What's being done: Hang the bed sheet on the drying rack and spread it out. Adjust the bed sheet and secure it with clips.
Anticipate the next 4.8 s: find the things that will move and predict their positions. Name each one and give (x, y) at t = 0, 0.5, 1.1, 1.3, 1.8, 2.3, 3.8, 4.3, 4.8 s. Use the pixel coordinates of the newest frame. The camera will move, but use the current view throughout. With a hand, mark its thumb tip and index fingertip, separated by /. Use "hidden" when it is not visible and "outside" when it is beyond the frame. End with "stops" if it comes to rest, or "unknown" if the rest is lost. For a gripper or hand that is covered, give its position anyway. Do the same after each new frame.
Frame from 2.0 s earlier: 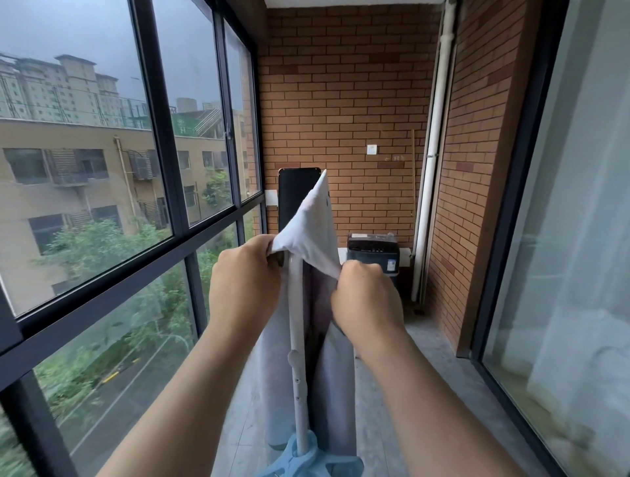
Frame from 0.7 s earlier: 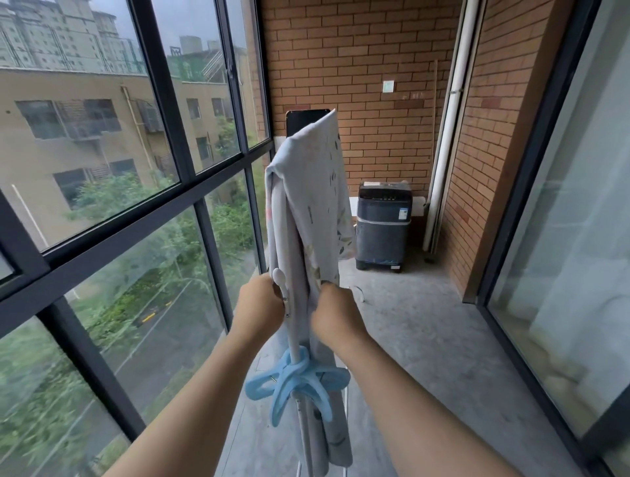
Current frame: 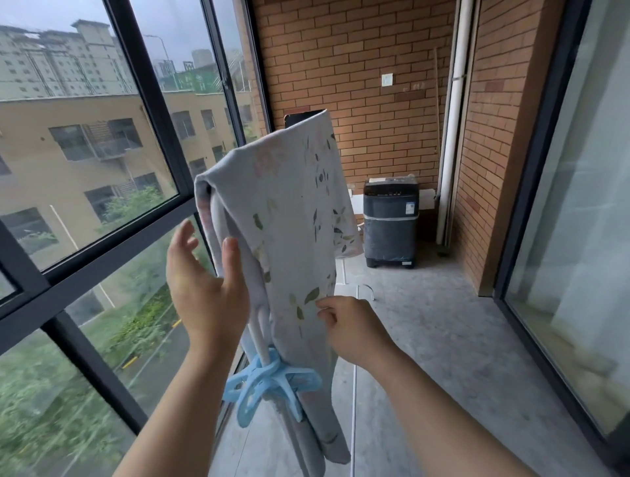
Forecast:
white floral bed sheet: (293, 251) (261, 247) (261, 247) (261, 247) (261, 247) (261, 247) (337, 148) (323, 164) (329, 154)
left hand: (224, 238)/(190, 223) (376, 259)/(381, 256) (451, 206)/(455, 204) (462, 199)/(466, 196) (440, 169)/(444, 165) (404, 160)/(407, 157) (343, 155)/(343, 151) (328, 164)/(326, 162) (324, 161)/(321, 161)
right hand: (328, 311)/(317, 306) (403, 271)/(394, 261) (494, 211)/(485, 209) (499, 204)/(492, 205) (464, 172)/(456, 175) (422, 158)/(416, 160) (337, 164)/(335, 168) (321, 183)/(323, 187) (316, 164)/(315, 169)

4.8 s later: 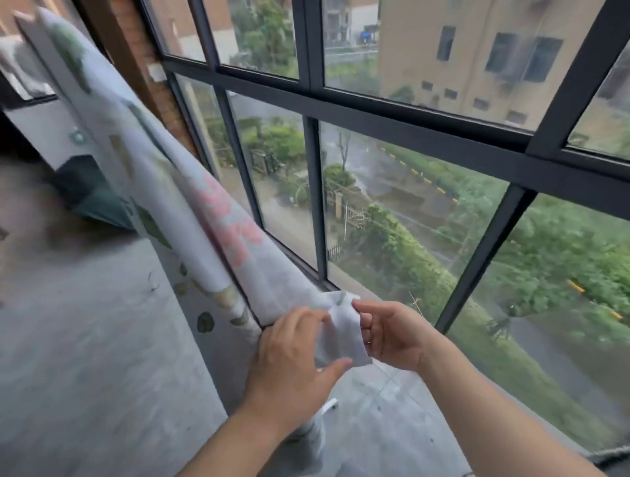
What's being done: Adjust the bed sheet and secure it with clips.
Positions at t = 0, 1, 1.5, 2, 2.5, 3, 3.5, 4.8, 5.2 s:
white floral bed sheet: (202, 251) (218, 247) (222, 257) (208, 257) (193, 251) (184, 248) (155, 211) (99, 159) (103, 129)
left hand: (352, 364)/(331, 323) (229, 310)/(264, 289) (196, 322)/(189, 260) (195, 349)/(205, 273) (208, 330)/(188, 289) (148, 321)/(171, 265) (195, 243)/(151, 266) (15, 36)/(55, 27) outside
right hand: (345, 307)/(344, 311) (335, 247)/(316, 245) (274, 319)/(273, 252) (286, 273)/(264, 252) (283, 261)/(252, 245) (258, 277)/(218, 252) (256, 201)/(201, 179) (101, 43)/(72, 41) outside

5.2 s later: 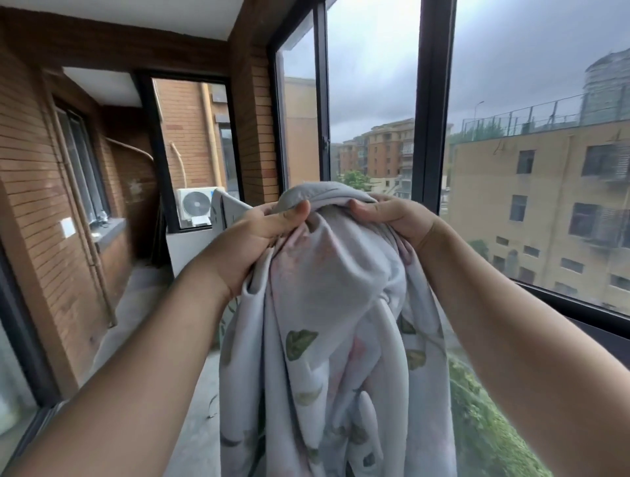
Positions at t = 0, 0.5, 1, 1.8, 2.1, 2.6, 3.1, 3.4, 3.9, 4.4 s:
white floral bed sheet: (335, 325) (312, 319) (298, 313) (292, 306) (292, 306) (290, 311) (288, 316) (300, 317) (313, 336) (274, 298)
left hand: (310, 206)/(318, 215) (287, 215)/(294, 225) (267, 217)/(271, 229) (257, 212)/(261, 209) (250, 206)/(254, 206) (248, 211)/(248, 214) (252, 221)/(247, 221) (263, 217)/(263, 222) (290, 228)/(292, 222) (354, 324)/(335, 314)
right hand: (343, 212)/(317, 214) (306, 218)/(290, 238) (288, 221)/(277, 231) (286, 218)/(286, 224) (274, 202)/(275, 208) (264, 206)/(265, 218) (259, 220)/(260, 233) (267, 219)/(264, 228) (320, 218)/(316, 226) (366, 328)/(365, 296)

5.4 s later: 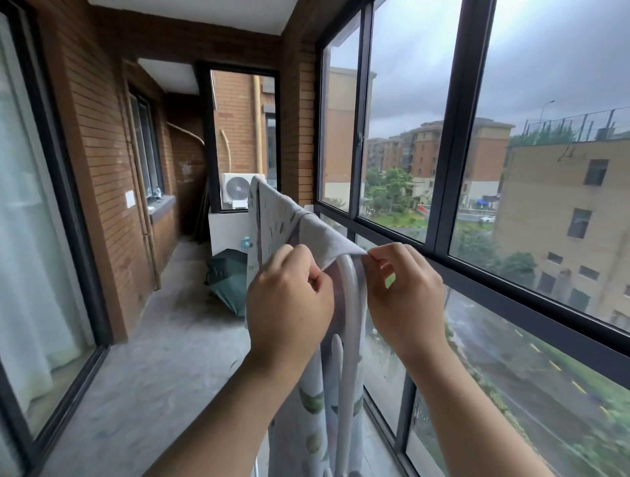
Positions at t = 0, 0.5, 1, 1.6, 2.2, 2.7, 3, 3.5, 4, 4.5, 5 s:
white floral bed sheet: (295, 251) (286, 232) (284, 226) (298, 255) (302, 253) (300, 259) (294, 332) (235, 319) (236, 283) (249, 274) (252, 279)
left hand: (306, 274)/(305, 284) (310, 266)/(315, 258) (318, 244)/(330, 211) (323, 278)/(324, 264) (333, 256)/(330, 244) (337, 266)/(340, 262) (304, 252)/(313, 254) (240, 231)/(246, 234) (268, 209)/(272, 205) (277, 195)/(282, 210) (282, 189)/(289, 193)
right hand: (373, 258)/(374, 262) (339, 254)/(344, 243) (362, 237)/(359, 225) (367, 254)/(370, 263) (355, 255)/(354, 270) (359, 248)/(340, 238) (335, 222)/(336, 236) (296, 217)/(294, 218) (298, 209)/(288, 210) (296, 198)/(301, 211) (295, 196)/(314, 225)

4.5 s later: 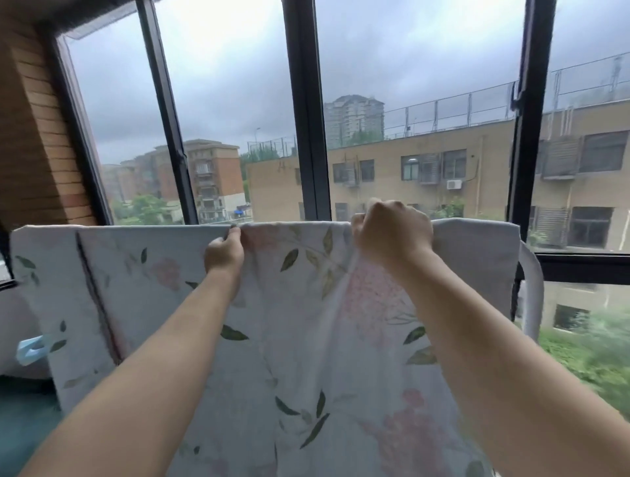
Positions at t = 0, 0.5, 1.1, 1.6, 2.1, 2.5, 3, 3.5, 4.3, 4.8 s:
white floral bed sheet: (276, 344) (258, 355) (252, 360) (254, 365) (245, 373) (239, 376) (240, 375) (247, 361) (258, 373) (289, 370)
left hand: (234, 226)/(241, 244) (224, 217)/(224, 222) (219, 212)/(204, 222) (205, 244)/(212, 247) (218, 265)/(224, 274) (199, 245)/(212, 249) (210, 217)/(216, 221) (213, 224)/(203, 226) (279, 222)/(281, 230) (462, 428)/(470, 396)
right hand: (363, 207)/(372, 221) (355, 206)/(374, 235) (356, 209)/(378, 232) (357, 209)/(379, 224) (359, 208)/(382, 222) (360, 209)/(384, 214) (362, 211)/(381, 214) (373, 207)/(388, 222) (503, 213)/(499, 242) (575, 300)/(551, 316)

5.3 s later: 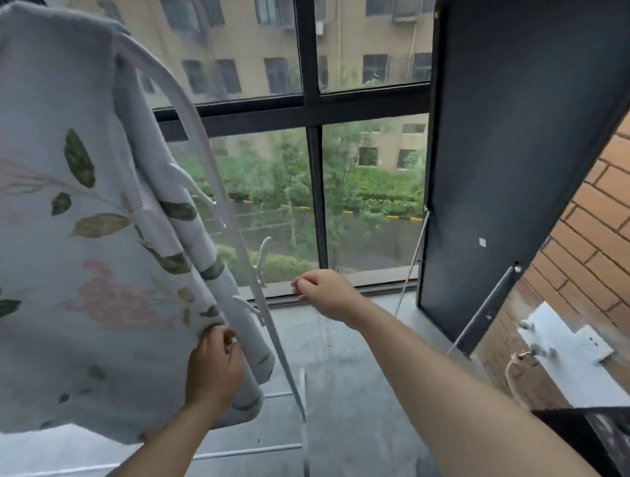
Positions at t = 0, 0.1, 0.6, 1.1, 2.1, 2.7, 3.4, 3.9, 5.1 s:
white floral bed sheet: (98, 256) (93, 248) (109, 284) (72, 337) (56, 399) (46, 411) (93, 442) (122, 421) (125, 425)
left hand: (233, 341)/(234, 341) (236, 346)/(235, 355) (246, 340)/(238, 348) (274, 364)/(276, 360) (229, 305)/(232, 307) (173, 316)/(173, 325) (170, 358)/(157, 361) (169, 395)/(167, 400) (175, 407)/(176, 408)
right hand: (300, 282)/(293, 297) (298, 284)/(287, 293) (260, 272)/(251, 280) (277, 271)/(270, 286) (182, 284)/(186, 294) (156, 300)/(161, 308) (146, 386)/(150, 397) (146, 409)/(152, 407) (146, 417)/(143, 422)

